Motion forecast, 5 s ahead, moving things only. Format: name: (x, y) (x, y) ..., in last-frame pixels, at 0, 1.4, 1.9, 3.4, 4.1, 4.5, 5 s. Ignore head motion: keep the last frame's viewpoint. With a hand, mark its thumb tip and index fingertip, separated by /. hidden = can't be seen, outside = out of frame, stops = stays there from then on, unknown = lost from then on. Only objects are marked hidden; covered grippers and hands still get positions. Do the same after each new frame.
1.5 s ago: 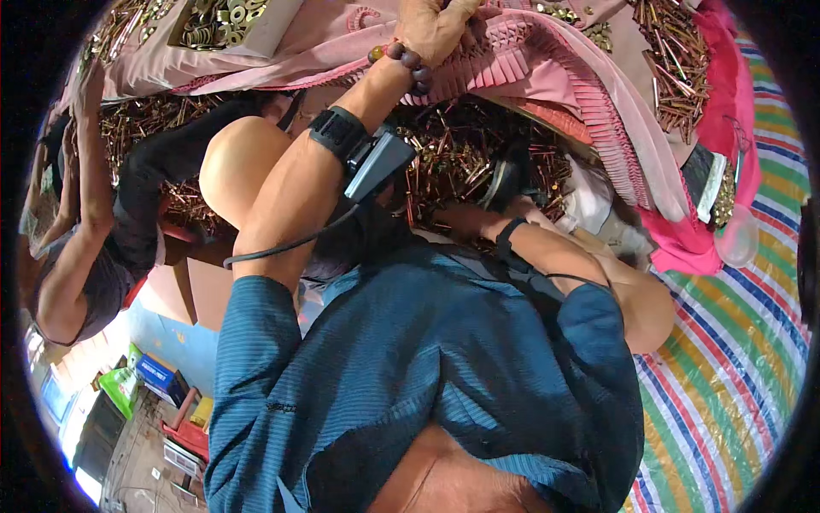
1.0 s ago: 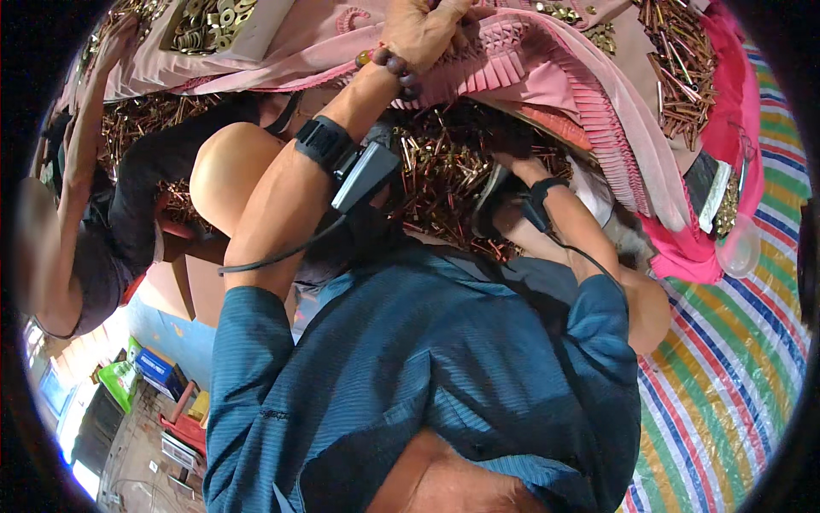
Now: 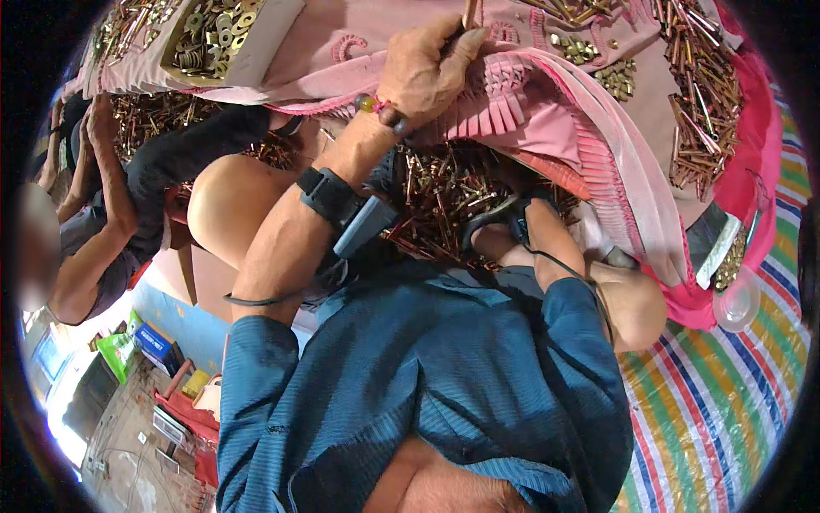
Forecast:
left hand: (483, 35)/(478, 35) (483, 27)/(486, 43) (489, 34)/(489, 41) (484, 27)/(499, 39) (482, 30)/(485, 45) (482, 27)/(486, 37) (474, 26)/(478, 36)
right hand: (472, 167)/(468, 147) (451, 230)/(453, 231) (438, 146)/(432, 145) (446, 179)/(438, 165) (425, 225)/(422, 214) (420, 248)/(417, 233) (447, 203)/(440, 203)

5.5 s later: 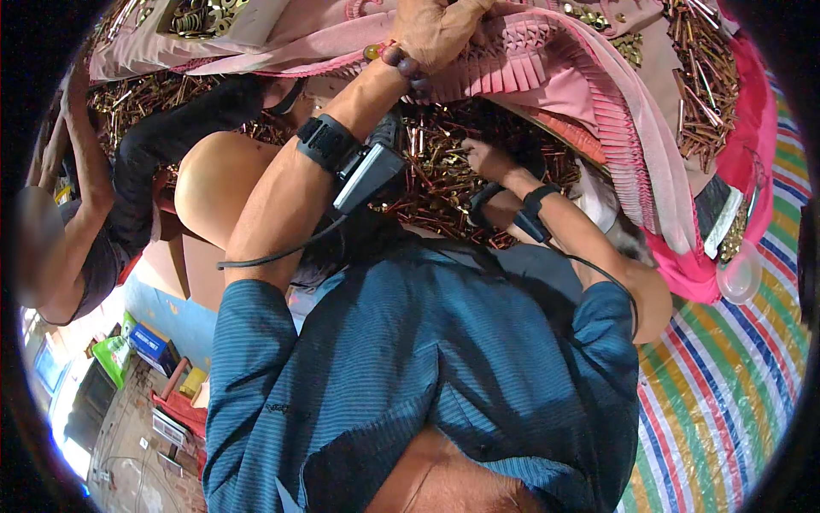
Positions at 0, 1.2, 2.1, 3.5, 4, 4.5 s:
left hand: outside outside/(426, 1) outside/(504, 9) outside/(501, 13) outside/(511, 8) outside/(510, 2)
right hand: (464, 156)/(462, 151) (384, 163)/(380, 152) (439, 193)/(431, 179) (501, 209)/(498, 203) (501, 124)/(500, 122) (519, 166)/(520, 162)

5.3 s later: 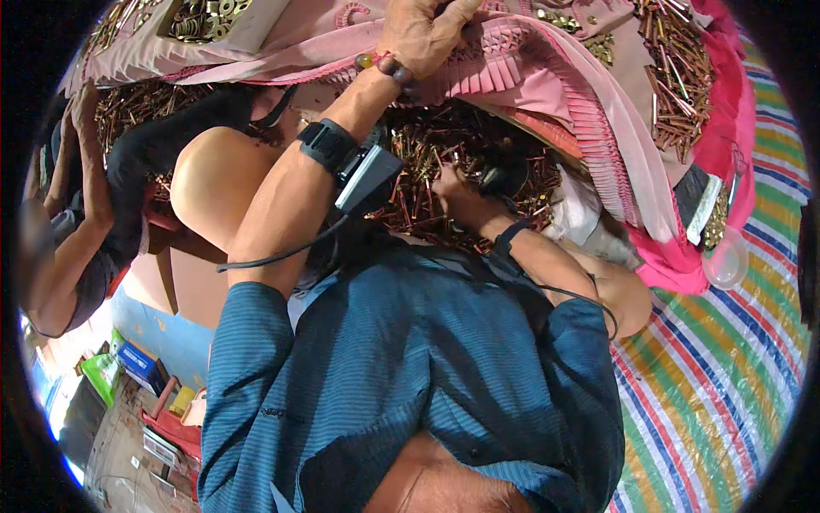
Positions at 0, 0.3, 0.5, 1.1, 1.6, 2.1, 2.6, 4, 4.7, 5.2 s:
left hand: outside/(477, 15) (466, 0)/(470, 16) (464, 5)/(469, 21) (466, 8)/(462, 15) (464, 9)/(458, 12) (465, 7)/(459, 7) (466, 0)/(462, 7) (460, 2)/(463, 9) outside/(459, 8) (466, 1)/(466, 13)
right hand: (447, 189)/(444, 185) (434, 220)/(429, 216) (455, 169)/(457, 163) (476, 149)/(478, 136) (481, 151)/(487, 136) (478, 156)/(488, 140) (490, 162)/(496, 149) (423, 224)/(412, 214) (434, 223)/(429, 210) (422, 226)/(415, 196)

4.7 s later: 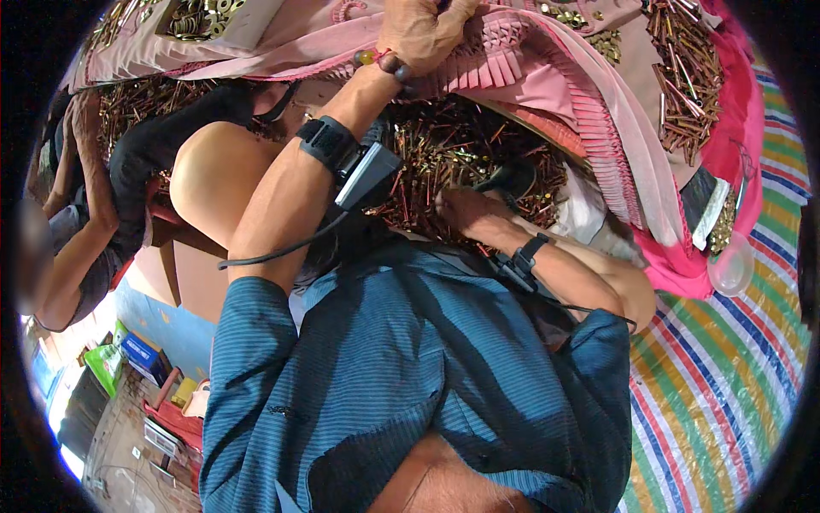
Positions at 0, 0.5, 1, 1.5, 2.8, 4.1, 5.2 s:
right hand: (440, 218)/(436, 205) (428, 221)/(423, 190) (481, 232)/(474, 228) (473, 172)/(477, 161) (402, 168)/(398, 139) (460, 225)/(457, 222) (407, 205)/(401, 194)

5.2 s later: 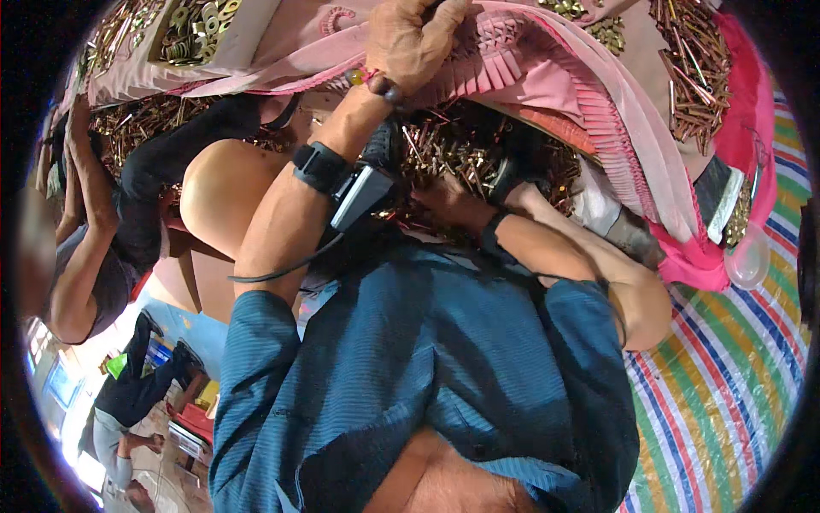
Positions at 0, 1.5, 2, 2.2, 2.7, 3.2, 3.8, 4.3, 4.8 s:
left hand: outside (468, 3)/(468, 5) (466, 2)/(475, 13) outside outside/(478, 4) outside/(484, 4) outside/(475, 5) outside/(472, 7) outside/(467, 6)
right hand: (421, 204)/(415, 192) (459, 238)/(441, 223) (493, 248)/(490, 243) (486, 240)/(484, 234) (465, 147)/(463, 141) (456, 178)/(457, 148) (451, 178)/(457, 151) (476, 209)/(479, 199) (486, 218)/(490, 209)

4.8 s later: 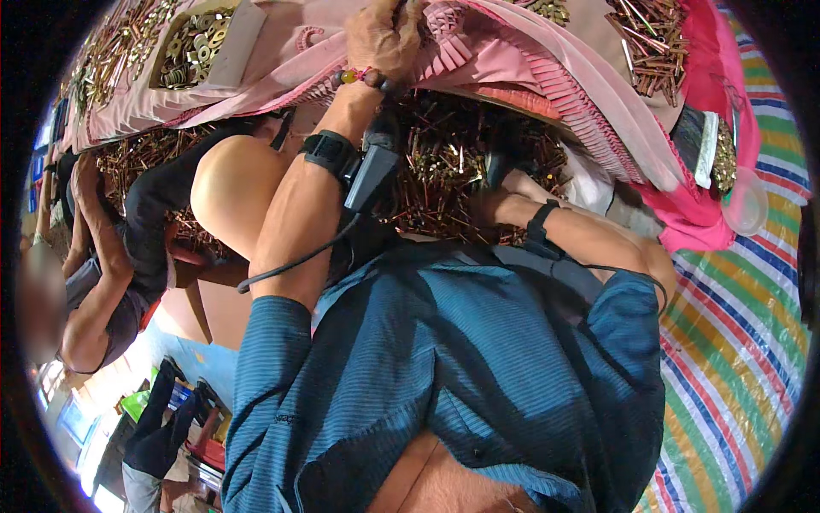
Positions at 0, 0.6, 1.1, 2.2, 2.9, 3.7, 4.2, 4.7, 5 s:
copper-colored sleeve anchor bolt: hidden hidden outside hidden (404, 7) outside outside (458, 13) (456, 15)
pink ruffled tablecloth: (468, 36) (468, 36) (468, 36) (468, 36) (468, 36) outside (397, 40) (422, 15) (422, 15)
left hand: outside/(416, 11) outside/(410, 8) outside (445, 2)/outside (417, 7)/(418, 6) outside outside/(445, 10) (472, 24)/(469, 29) (471, 24)/(468, 30)
right hand: (477, 218)/(481, 209) (456, 186)/(455, 183) (468, 171)/(467, 165) (533, 189)/(533, 177) (508, 199)/(505, 193) (572, 89)/(575, 58) (508, 201)/(507, 183) (566, 80)/(571, 84) (561, 56)/(569, 56)

